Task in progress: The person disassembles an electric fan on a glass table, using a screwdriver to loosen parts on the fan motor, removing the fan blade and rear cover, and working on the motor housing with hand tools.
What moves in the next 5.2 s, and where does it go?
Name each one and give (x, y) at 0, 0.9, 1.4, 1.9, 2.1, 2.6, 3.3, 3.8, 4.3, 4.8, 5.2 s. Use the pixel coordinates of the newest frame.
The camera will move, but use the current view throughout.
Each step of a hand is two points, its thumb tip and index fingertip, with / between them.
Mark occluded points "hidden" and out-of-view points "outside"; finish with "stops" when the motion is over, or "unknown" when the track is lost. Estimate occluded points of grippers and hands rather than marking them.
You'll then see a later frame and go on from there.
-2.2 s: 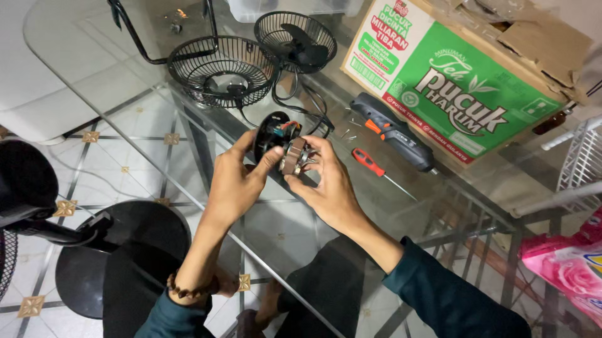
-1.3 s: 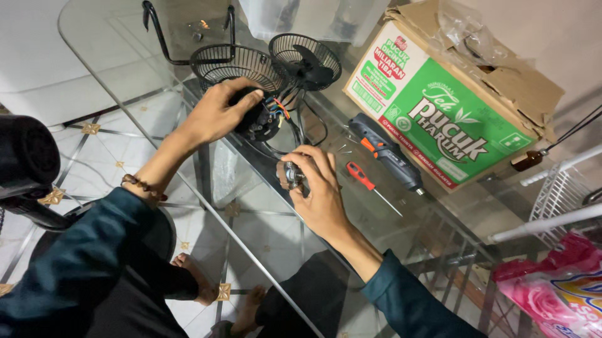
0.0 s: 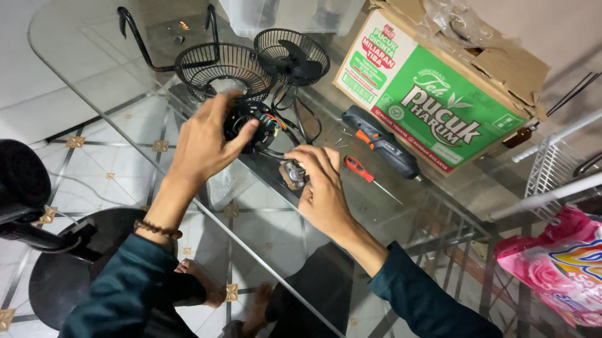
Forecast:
black three-blade fan propeller: (297, 62) (288, 54) (283, 55) (305, 41) (311, 64) (367, 188) (382, 209) (376, 194) (383, 203) (376, 154) (316, 133)
left hand: (255, 122)/(237, 93) (235, 124)/(224, 100) (238, 123)/(224, 98) (239, 117)/(225, 91) (236, 117)/(224, 94) (327, 198)/(322, 196) (371, 212)/(369, 208) (365, 209)/(362, 202) (370, 222)/(375, 200) (365, 172)/(353, 151) (337, 140)/(324, 120)
right hand: (315, 189)/(290, 157) (293, 59)/(281, 29) (284, 63)/(273, 32) (300, 50)/(291, 26) (321, 81)/(308, 55) (367, 202)/(364, 180) (373, 226)/(389, 206) (402, 220)/(438, 198) (402, 223)/(411, 213) (401, 211)/(405, 196) (365, 131)/(359, 122)

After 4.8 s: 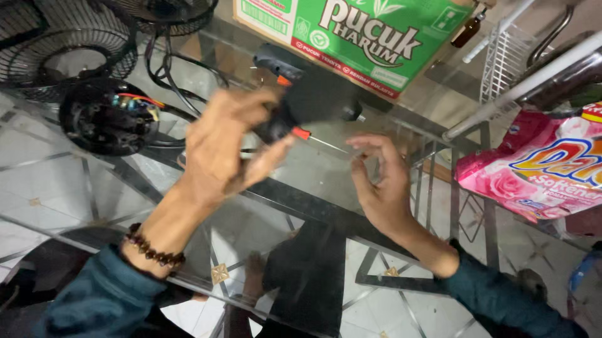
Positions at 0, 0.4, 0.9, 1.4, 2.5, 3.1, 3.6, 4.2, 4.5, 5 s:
black three-blade fan propeller: (292, 111) (207, 103) (156, 87) (172, 86) (213, 84) (218, 92) (243, 97) (257, 96) (285, 123) (311, 163)
black and orange cordless screwdriver: (280, 68) (280, 68) (280, 68) hidden (354, 93) (347, 90) (366, 98) stops
left hand: (291, 134)/(264, 114) (243, 103)/(215, 80) (195, 83)/(176, 75) (207, 81)/(185, 78) (234, 89)/(207, 83) (240, 94)/(214, 88) (260, 107)/(234, 94) (265, 112)/(243, 86) (299, 142)/(280, 113) (318, 186)/(317, 167)
right hand: (353, 159)/(352, 142) (289, 75)/(278, 65) (255, 97)/(249, 94) (274, 75)/(271, 71) (341, 101)/(331, 55) (333, 107)/(330, 59) (278, 59)/(274, 58) (284, 36)/(283, 28) (343, 106)/(344, 92) (341, 189)/(346, 191)

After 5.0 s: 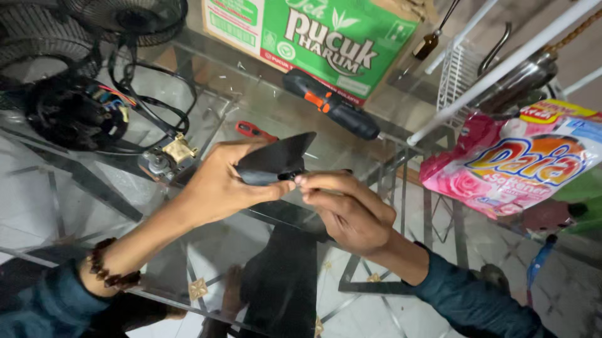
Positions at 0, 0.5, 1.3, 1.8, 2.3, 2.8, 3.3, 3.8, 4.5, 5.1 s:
black three-blade fan propeller: (279, 167) (276, 164) (276, 167) (275, 166) (274, 164) (274, 166) (283, 163) (279, 164) (279, 157) (281, 136)
left hand: (287, 190)/(286, 171) (285, 186)/(283, 156) (283, 184)/(272, 158) (283, 183)/(279, 150) (281, 185)/(274, 160) (283, 184)/(267, 152) (284, 187)/(274, 156) (283, 186)/(280, 158) (281, 179)/(271, 166) (281, 155)/(259, 162)
right hand: (308, 192)/(312, 192) (309, 171)/(312, 170) (298, 172)/(308, 164) (297, 174)/(298, 168) (299, 175)/(297, 166) (297, 178)/(295, 170) (299, 180)/(296, 166) (305, 178)/(296, 168) (318, 188)/(296, 161) (320, 190)/(311, 156)

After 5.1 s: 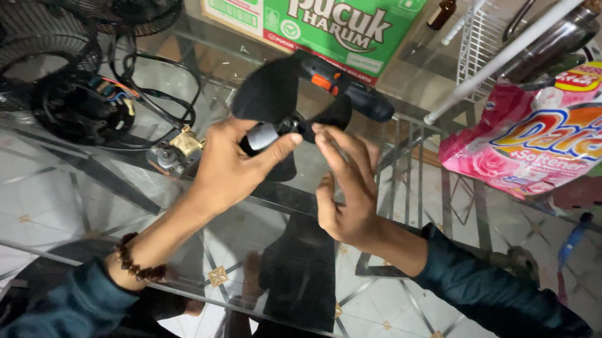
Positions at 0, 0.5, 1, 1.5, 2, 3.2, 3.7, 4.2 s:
black three-blade fan propeller: (290, 122) (287, 118) outside outside outside (258, 76) (217, 83) (264, 121)
left hand: (290, 142)/(268, 150) (285, 137)/(267, 153) (175, 16)/outside outside outside (252, 100)/(241, 89) (221, 97)/(206, 90) (266, 138)/(258, 140)
right hand: (333, 177)/(322, 141) (322, 175)/(305, 164) (310, 183)/(295, 179) (308, 187)/(294, 183) (305, 191)/(290, 186) (296, 189)/(282, 180) (304, 146)/(301, 121) (301, 136)/(302, 126)

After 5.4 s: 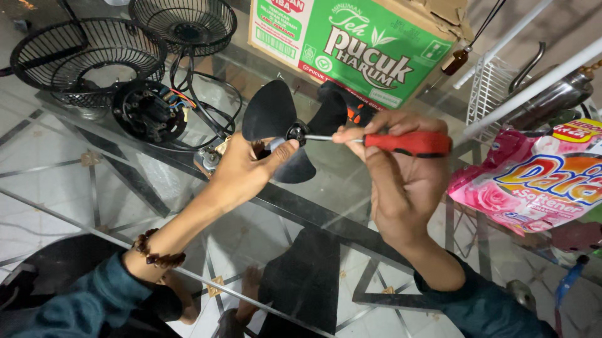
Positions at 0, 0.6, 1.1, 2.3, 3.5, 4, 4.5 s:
black three-blade fan propeller: (295, 132) (296, 133) (294, 130) (301, 144) (232, 83) (206, 77) (237, 95)
red-handled screwdriver: (400, 143) (389, 145) (361, 182) (339, 158) (349, 148) (321, 128) (308, 130)
left hand: (295, 147)/(292, 150) (296, 147)/(293, 141) (294, 144)/(290, 147) (300, 160)/(292, 141) (242, 106)/(233, 101) (210, 88)/(201, 74) (239, 106)/(230, 97)
right hand: (369, 151)/(394, 136) (359, 154)/(379, 138) (336, 174)/(353, 167) (316, 157)/(322, 156) (334, 141)/(342, 130) (314, 131)/(317, 124) (301, 138)/(308, 127)

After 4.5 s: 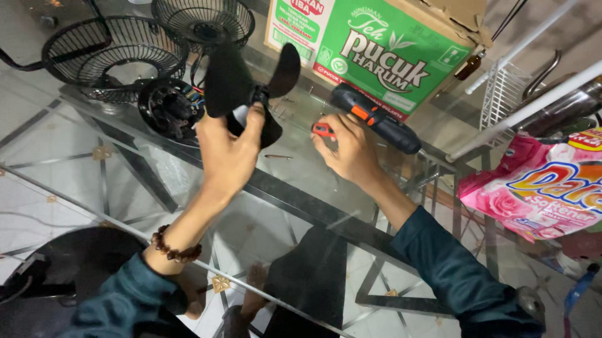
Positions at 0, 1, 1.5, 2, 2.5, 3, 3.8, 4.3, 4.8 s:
black three-blade fan propeller: (255, 95) (244, 90) (251, 94) (310, 147) (313, 151) (312, 151) (311, 151) (310, 149) (301, 147)
small silver screw: hidden hidden hidden (347, 151) (325, 157) (326, 154) (325, 151) (321, 151) hidden
left hand: (257, 105)/(248, 96) (247, 99)/(240, 96) (255, 103)/(248, 98) (312, 163)/(303, 138) (313, 169)/(306, 139) (315, 168)/(305, 139) (315, 167)/(305, 139) (313, 166)/(304, 140) (311, 157)/(304, 136)
right hand: (314, 138)/(321, 128) (289, 65)/(289, 59) (290, 45)/(285, 38) (351, 153)/(359, 149) (329, 161)/(334, 156) (330, 158)/(335, 151) (330, 153)/(337, 143) (334, 155)/(330, 146) (317, 163)/(327, 133)

